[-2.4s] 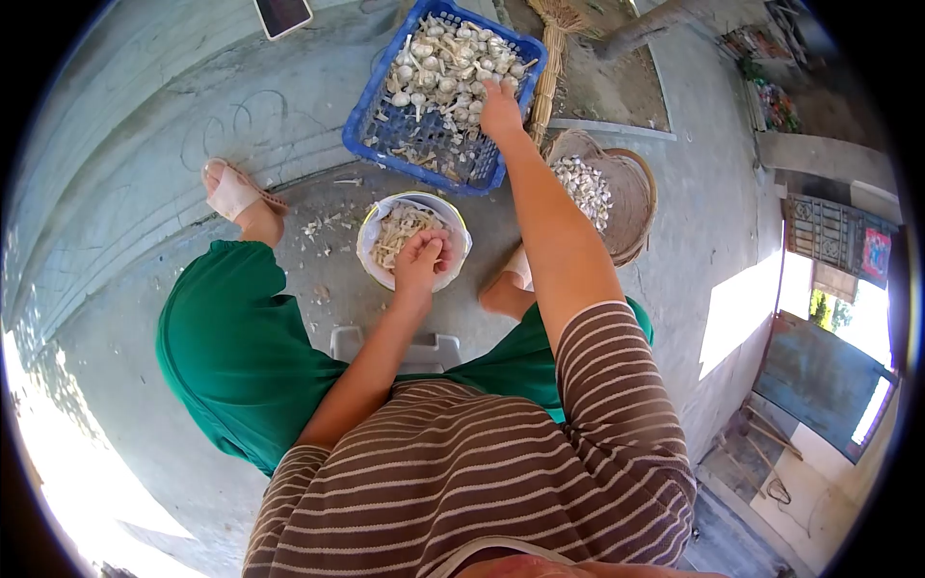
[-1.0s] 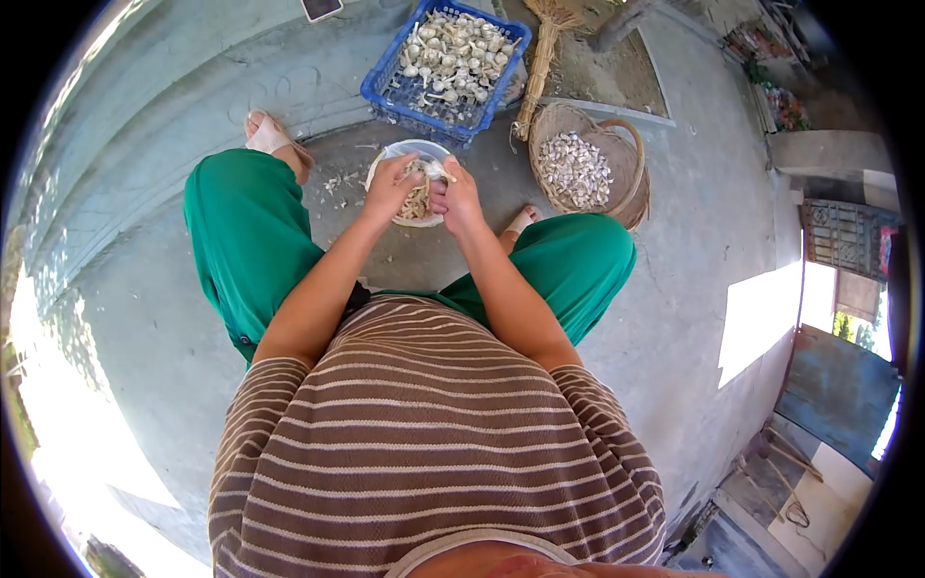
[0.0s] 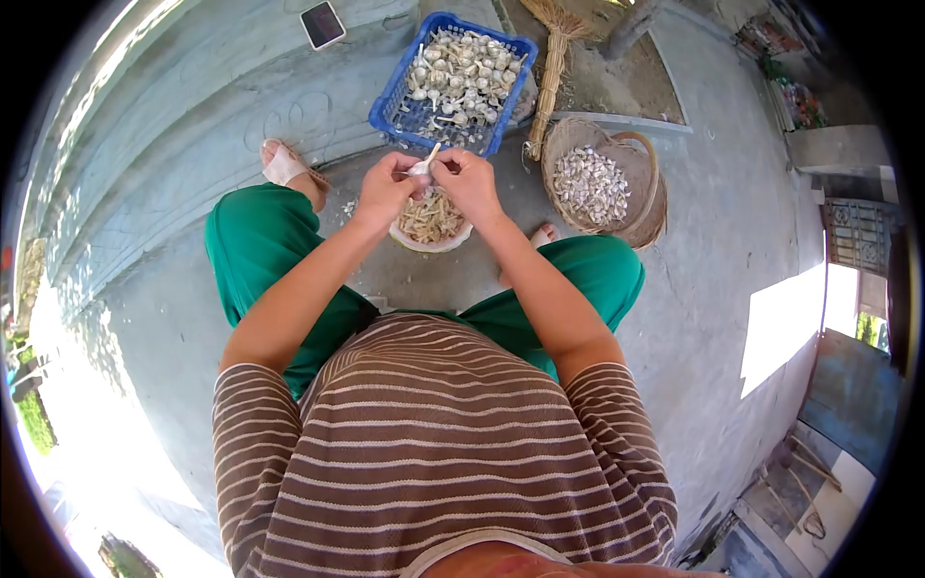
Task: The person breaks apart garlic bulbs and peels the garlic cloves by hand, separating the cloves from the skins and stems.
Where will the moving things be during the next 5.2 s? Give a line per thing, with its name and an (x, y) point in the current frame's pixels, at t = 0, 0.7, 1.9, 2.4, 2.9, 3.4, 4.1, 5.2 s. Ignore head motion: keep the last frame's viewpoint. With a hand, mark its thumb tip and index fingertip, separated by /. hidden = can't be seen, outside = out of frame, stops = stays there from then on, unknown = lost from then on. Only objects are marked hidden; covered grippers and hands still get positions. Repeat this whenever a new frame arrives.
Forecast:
garlic bulb with dry stem: (421, 171) (438, 128) (437, 131) (416, 129) (413, 127) (411, 130) (439, 121) (442, 117)
left hand: (424, 177)/(422, 165) (433, 134)/(440, 122) (440, 139)/(440, 125) (416, 111)/(424, 112) (438, 119)/(438, 121) (437, 121)/(442, 125) (439, 113)/(454, 111) (439, 125)/(445, 112)
right hand: (435, 166)/(436, 160) (451, 120)/(450, 122) (449, 138)/(444, 130) (457, 119)/(456, 104) (447, 125)/(451, 119) (455, 124)/(456, 125) (490, 101)/(489, 104) (468, 110)/(461, 114)

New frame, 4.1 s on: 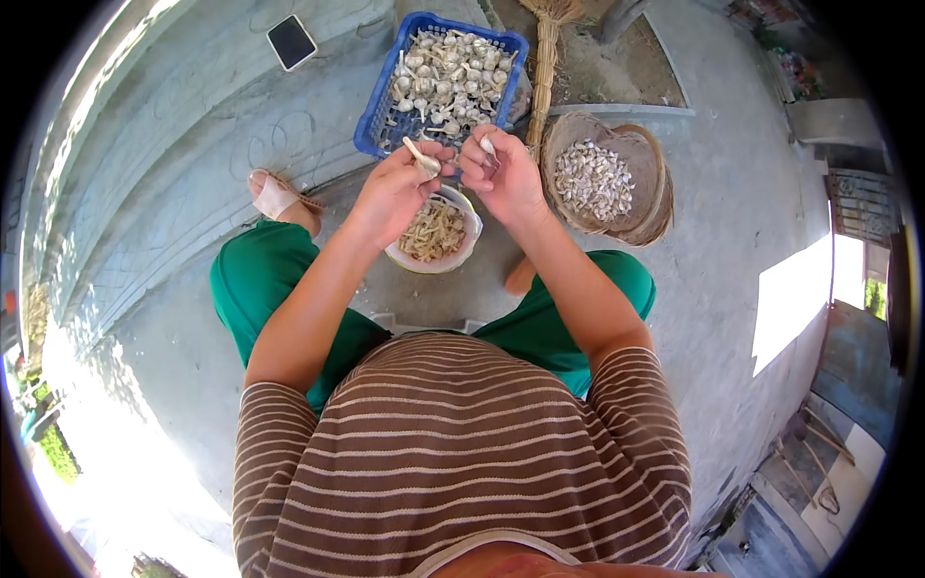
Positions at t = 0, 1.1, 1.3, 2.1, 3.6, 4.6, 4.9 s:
left hand: (425, 157)/(442, 149) (427, 170)/(432, 150) (428, 163)/(431, 144) (436, 179)/(436, 161) (434, 178)/(430, 160) (434, 184)/(426, 175) (436, 182)/(429, 175)
right hand: (482, 136)/(481, 140) (458, 151)/(450, 156) (476, 138)/(464, 143) (445, 173)/(437, 172) (447, 169)/(443, 172) (443, 175)/(445, 178) (451, 171)/(448, 172)

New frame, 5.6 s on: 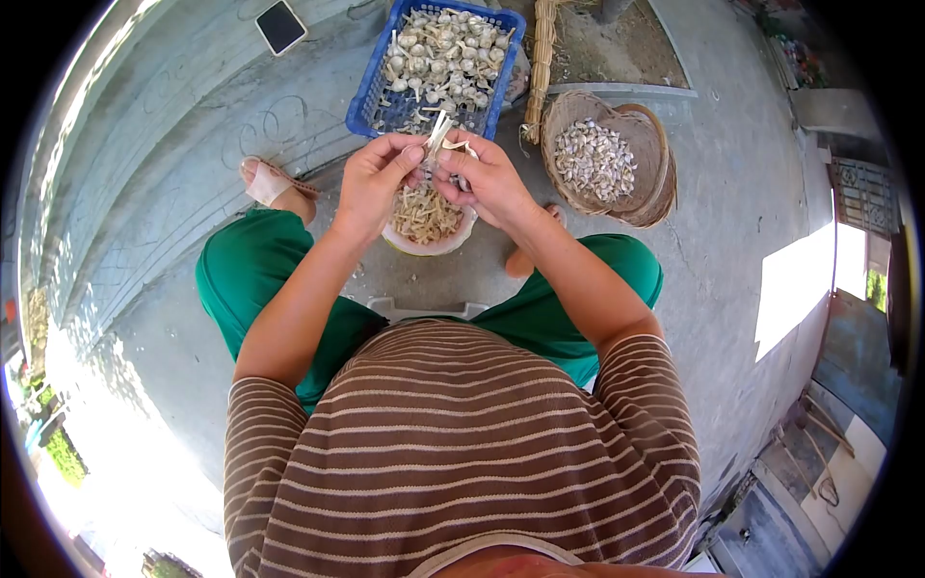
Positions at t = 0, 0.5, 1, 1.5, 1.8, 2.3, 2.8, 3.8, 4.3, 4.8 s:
garlic bulb with dry stem: (432, 149) (448, 148) (432, 153) (428, 161) (431, 161) (426, 173) hidden hidden hidden hidden
left hand: (422, 154)/(425, 142) (417, 166)/(415, 153) (418, 157)/(415, 152) (415, 157)/(421, 158) (416, 157)/(413, 159) (415, 159)/(416, 156) (384, 145)/(389, 135) (427, 177)/(423, 169) (412, 168)/(412, 167) (404, 144)/(433, 157)
right hand: (442, 153)/(439, 153) (458, 145)/(452, 144) (437, 150)/(436, 147) (441, 156)/(439, 158) (433, 164)/(444, 156) (433, 181)/(426, 165) (424, 191)/(437, 182) (443, 148)/(426, 186) (460, 140)/(422, 143) (442, 161)/(429, 158)

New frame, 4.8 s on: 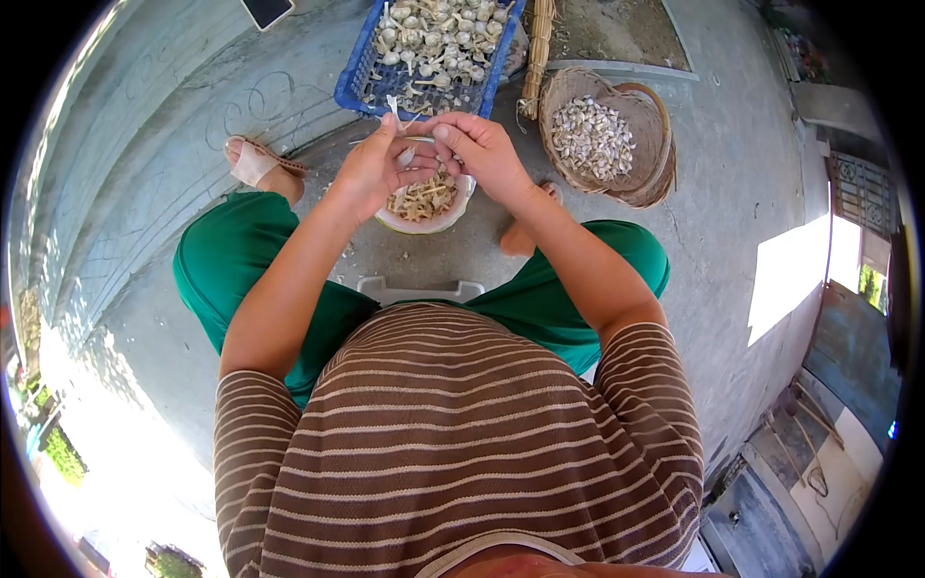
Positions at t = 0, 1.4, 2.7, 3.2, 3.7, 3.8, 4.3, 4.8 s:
small garlic bulb with long stem: hidden hidden (417, 119) (407, 121) (388, 139) (388, 140) (386, 127) (421, 137)
left hand: (397, 116)/(428, 131) (420, 114)/(432, 113) (403, 113)/(417, 115) (396, 112)/(413, 117) (419, 131)/(420, 133) (418, 133)/(418, 136) (385, 123)/(398, 114) (421, 149)/(421, 124)
right hand: (439, 135)/(424, 131) (436, 86)/(430, 78) (440, 114)/(429, 109) (450, 109)/(437, 114) (437, 117)/(424, 115) (436, 120)/(425, 117) (433, 143)/(431, 137) (424, 136)/(428, 127)

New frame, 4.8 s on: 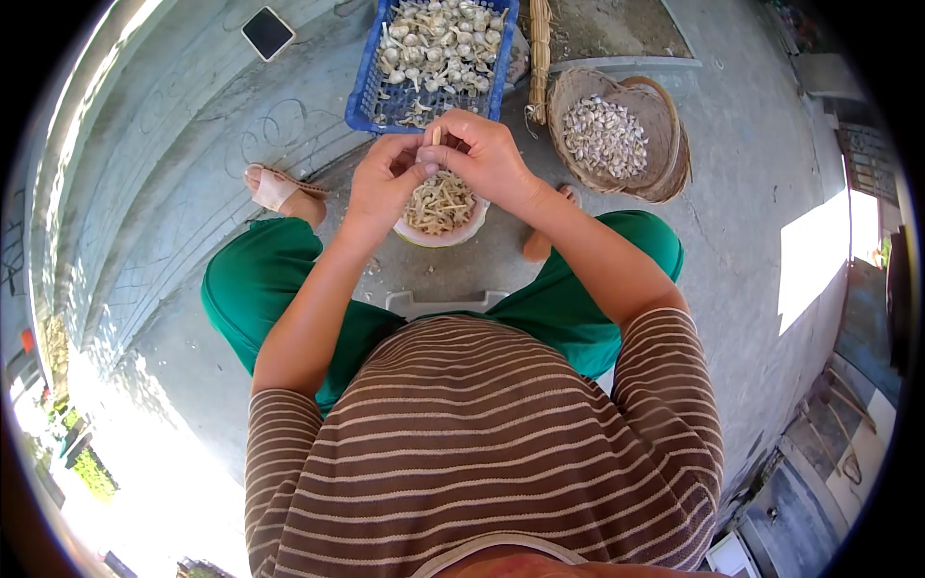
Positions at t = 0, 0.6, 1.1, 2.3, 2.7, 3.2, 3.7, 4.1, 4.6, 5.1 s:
small garlic bulb with long stem: (428, 153) (410, 138) (421, 144) (449, 134) (445, 135) hidden hidden hidden hidden hidden
left hand: (430, 165)/(428, 141) (402, 141)/(413, 125) (410, 147)/(413, 137) (413, 148)/(423, 144) (431, 159)/(432, 155) (419, 158)/(423, 156) (417, 148)/(432, 141) (434, 157)/(429, 171) (450, 172)/(460, 158) (413, 137)/(424, 128)
right hand: (429, 152)/(433, 144) (452, 126)/(448, 134) (426, 159)/(429, 141) (457, 116)/(442, 138) (441, 134)/(439, 143) (459, 182)/(455, 174) (464, 114)/(451, 111) (441, 143)/(436, 147) (553, 95)/(552, 87) (474, 93)/(479, 90)

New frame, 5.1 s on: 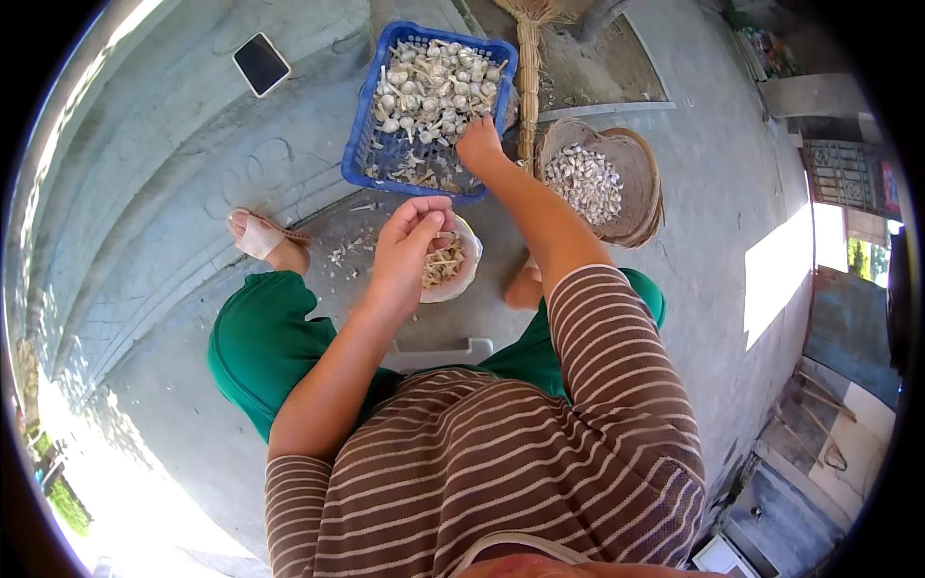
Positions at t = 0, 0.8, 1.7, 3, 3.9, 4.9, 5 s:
white garlic bulb: hidden hidden (480, 175) (470, 164) (467, 173) (458, 197) (455, 206)
left hand: (436, 215)/(446, 205) (447, 211)/(456, 201) (477, 190)/(462, 182) (440, 153)/(447, 158) (455, 177)/(448, 168) (449, 194)/(446, 203) (446, 203)/(443, 212)
right hand: (471, 150)/(475, 146) (448, 147)/(449, 140) (491, 166)/(464, 154) (480, 164)/(459, 148) (477, 170)/(460, 159) (463, 194)/(458, 198) (459, 200)/(453, 204)

